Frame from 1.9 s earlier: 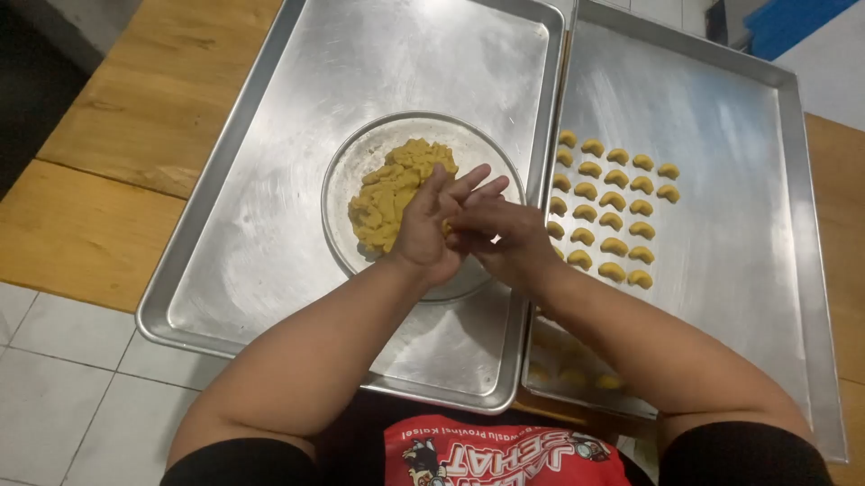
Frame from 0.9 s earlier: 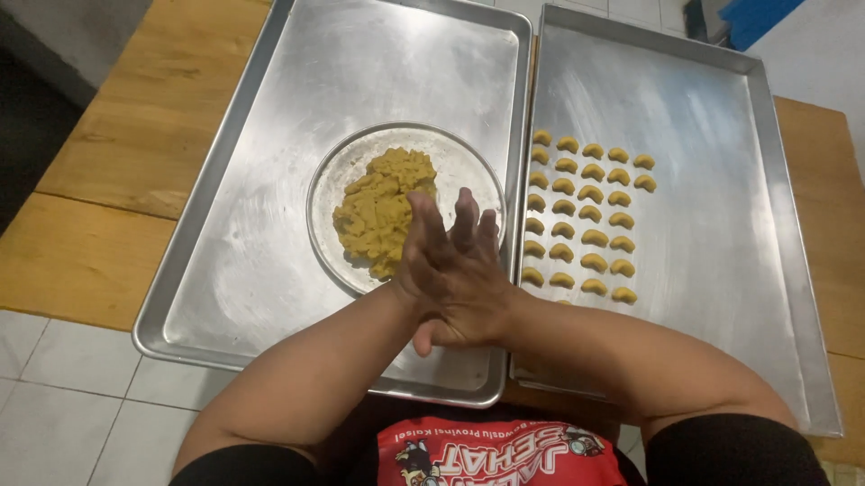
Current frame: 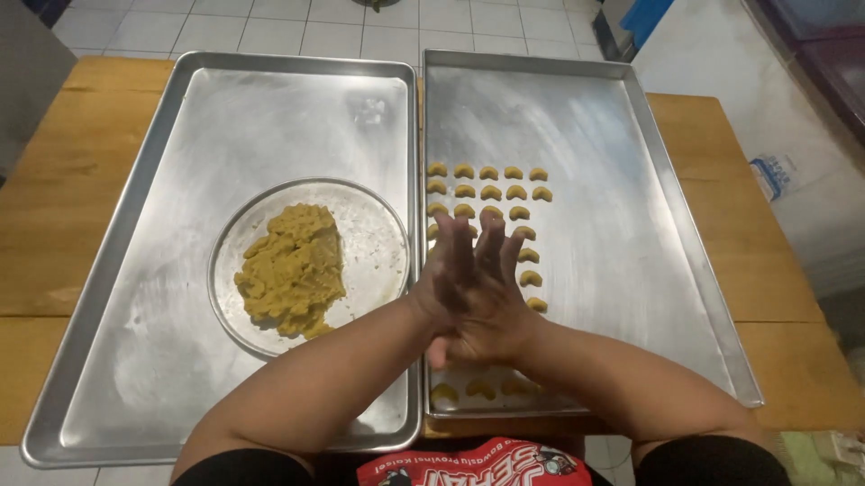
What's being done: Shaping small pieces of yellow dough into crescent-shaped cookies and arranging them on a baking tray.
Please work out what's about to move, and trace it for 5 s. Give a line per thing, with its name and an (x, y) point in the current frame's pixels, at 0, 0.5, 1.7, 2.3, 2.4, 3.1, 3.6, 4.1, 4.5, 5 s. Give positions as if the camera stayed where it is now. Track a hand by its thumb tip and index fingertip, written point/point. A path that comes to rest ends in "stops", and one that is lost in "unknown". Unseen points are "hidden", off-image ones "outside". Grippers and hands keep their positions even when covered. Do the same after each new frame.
small yellow dough piece: hidden hidden hidden hidden hidden (480, 276) (465, 261) (467, 267) (492, 248) (549, 215)
left hand: (425, 210)/(527, 222) (426, 342)/(453, 235) (434, 240)/(492, 265) (433, 258)/(506, 219) (436, 250)/(510, 213) (424, 220)/(517, 222) (401, 204)/(466, 197) (450, 225)/(452, 197) (456, 232)/(447, 201) (466, 235)/(457, 213)
right hand: (428, 376)/(428, 268) (439, 364)/(436, 266) (483, 275)/(529, 188) (459, 302)/(496, 210) (447, 342)/(470, 238) (485, 261)/(527, 175) (460, 278)/(459, 246) (468, 271)/(467, 262) (494, 251)/(493, 242) (551, 217)/(554, 209)

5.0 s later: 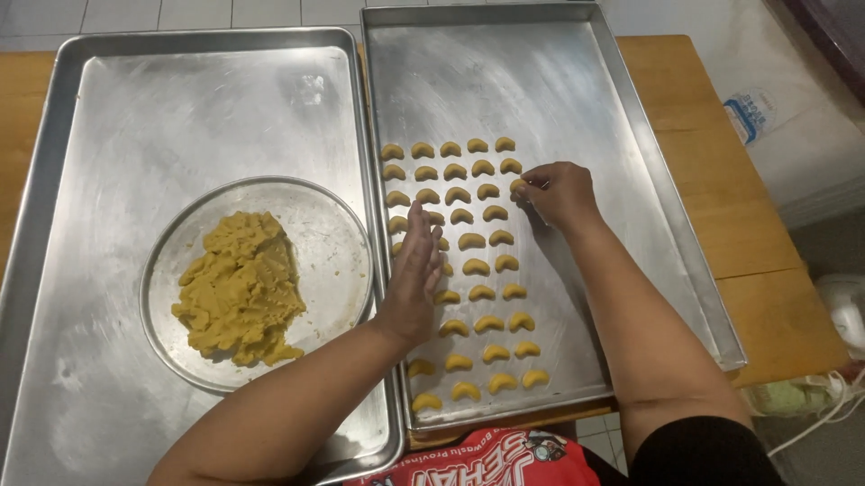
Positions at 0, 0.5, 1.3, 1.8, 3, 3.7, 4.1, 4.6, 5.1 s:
small yellow dough piece: hidden hidden hidden hidden (267, 276) (241, 276) (224, 271) (257, 279) (312, 321)
left hand: (423, 237)/(413, 205) (424, 236)/(417, 206) (304, 230)/(303, 196) (142, 233)/(158, 210) (216, 243)/(278, 216) (147, 241)/(249, 199) (136, 236)/(220, 197) (153, 248)/(259, 203) (229, 261)/(315, 242)
right hand: (521, 190)/(523, 180) (519, 188)/(520, 178) (515, 183)/(516, 169) (342, 283)/(318, 270) (280, 286)/(259, 268) (302, 258)/(292, 247) (314, 286)/(304, 281) (284, 292)/(272, 291) (282, 320)/(263, 210)

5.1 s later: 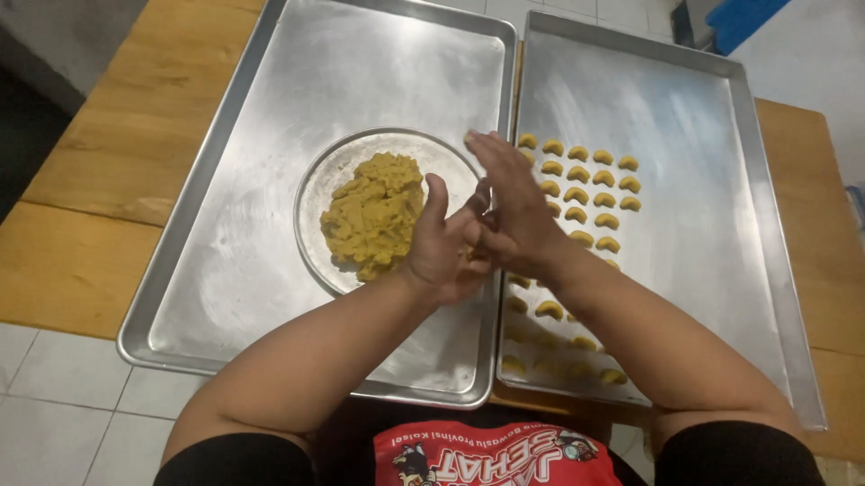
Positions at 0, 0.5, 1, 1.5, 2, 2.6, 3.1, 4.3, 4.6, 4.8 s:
small yellow dough piece: (468, 252) hidden hidden hidden (603, 285) (610, 271) (616, 260) (588, 235) (616, 234) (633, 231)
left hand: (421, 181)/(490, 187) (559, 318)/(633, 181) (603, 187)/(689, 232) (563, 202)/(627, 201) (577, 213)/(642, 196) (598, 215)/(674, 217) (591, 224)/(661, 235) (559, 179)/(588, 185) (662, 183)/(622, 153) (691, 179)/(655, 153)
right hand: (465, 237)/(470, 145) (562, 301)/(606, 182) (567, 325)/(630, 212) (549, 361)/(594, 263) (581, 362)/(640, 256) (590, 225)/(686, 175) (647, 237)/(687, 172) (583, 249)/(592, 226) (607, 239)/(613, 229) (612, 235)/(621, 231)

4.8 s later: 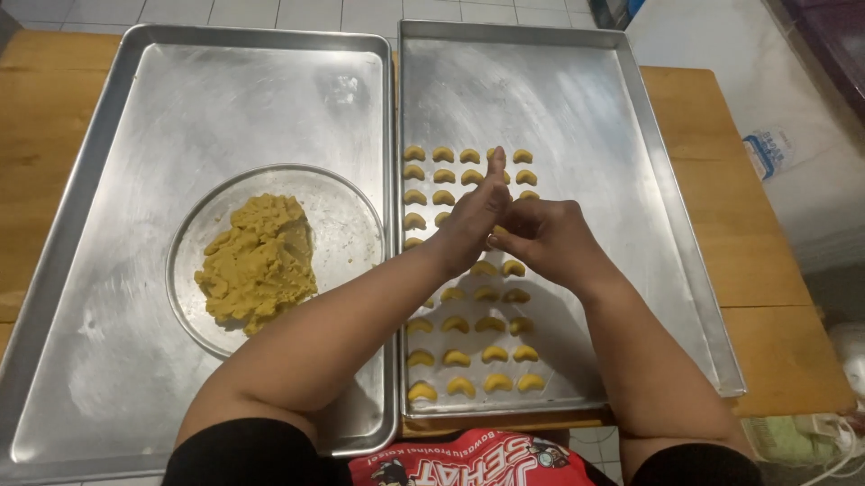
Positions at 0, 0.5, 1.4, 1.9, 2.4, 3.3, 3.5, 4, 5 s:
small yellow dough piece: (499, 232) (508, 217) (531, 221) stops
left hand: (504, 180)/(503, 149) (496, 168)/(486, 150) (491, 174)/(493, 176) (505, 179)/(493, 178) (419, 203)/(406, 175) (212, 206)/(222, 186) (227, 208)/(237, 191) (238, 215)/(266, 191) (237, 222)/(304, 204)
right hand: (486, 239)/(496, 232) (503, 223)/(507, 209) (535, 220)/(536, 210) (546, 226)/(544, 215) (532, 218)/(531, 204) (311, 286)/(303, 277) (311, 287)/(307, 281) (329, 256)/(321, 250) (230, 382)/(177, 281)

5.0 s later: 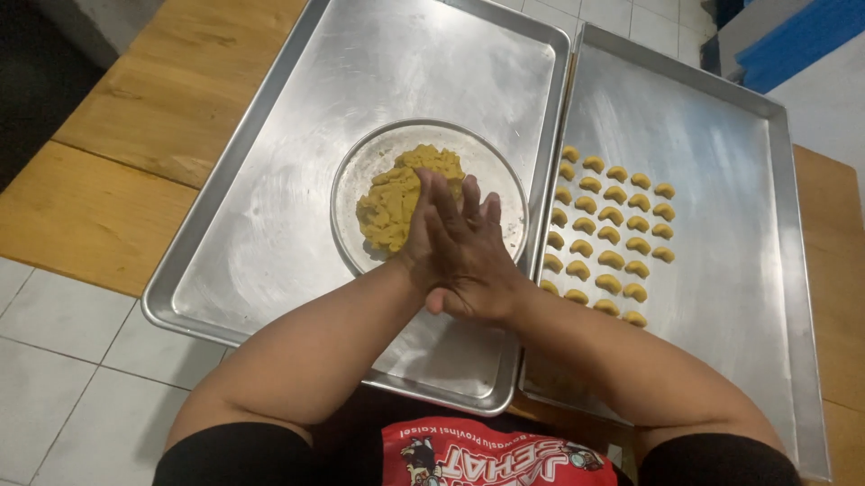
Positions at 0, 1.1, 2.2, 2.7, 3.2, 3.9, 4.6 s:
left hand: (436, 168)/(492, 171) (365, 111)/(409, 109) (582, 164)/(673, 184) (651, 212)/(734, 239) (625, 211)/(696, 237) (687, 223)/(740, 220) (616, 227)/(665, 243)
right hand: (423, 314)/(417, 207) (471, 173)/(459, 163) (603, 281)/(636, 170) (674, 257)/(745, 181) (629, 242)/(721, 197) (611, 336)/(680, 233) (666, 249)/(762, 199)

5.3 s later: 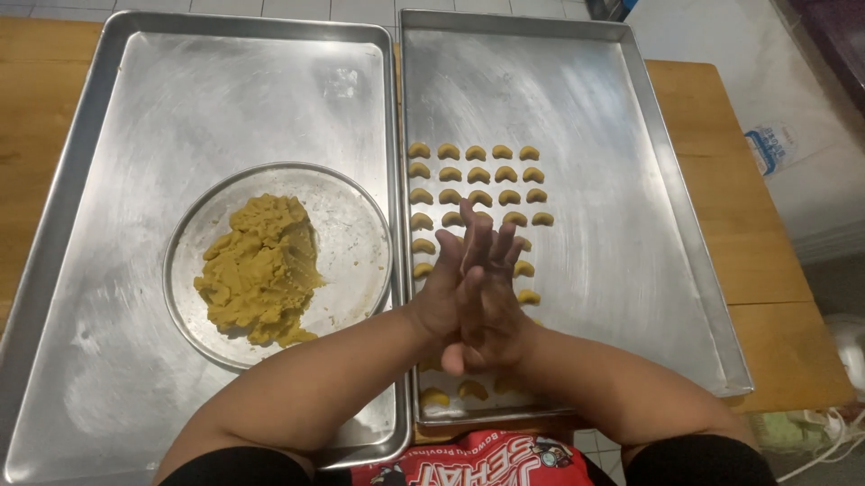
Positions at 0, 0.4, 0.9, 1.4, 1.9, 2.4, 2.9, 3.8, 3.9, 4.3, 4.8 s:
small yellow dough piece: hidden hidden (480, 271) (470, 257) (476, 267) (545, 224) (546, 244) (517, 274) (512, 274) (490, 275) hidden
left hand: (435, 246)/(486, 265) (436, 238)/(495, 253) (413, 216)/(502, 214) (400, 210)/(477, 201) (460, 231)/(463, 200) (464, 226)/(463, 199) (483, 230)/(483, 213) (534, 287)/(531, 239) (531, 282)/(535, 245) (465, 212)/(502, 217) (438, 210)/(525, 220)
right hand: (442, 379)/(471, 268) (458, 355)/(503, 232) (536, 245)/(571, 148) (469, 266)/(467, 248) (476, 269)/(472, 265) (554, 228)/(552, 219) (551, 242)/(550, 237) (523, 274)/(518, 271) (521, 271)/(514, 271) (492, 280)/(488, 266) (474, 282)/(471, 182)

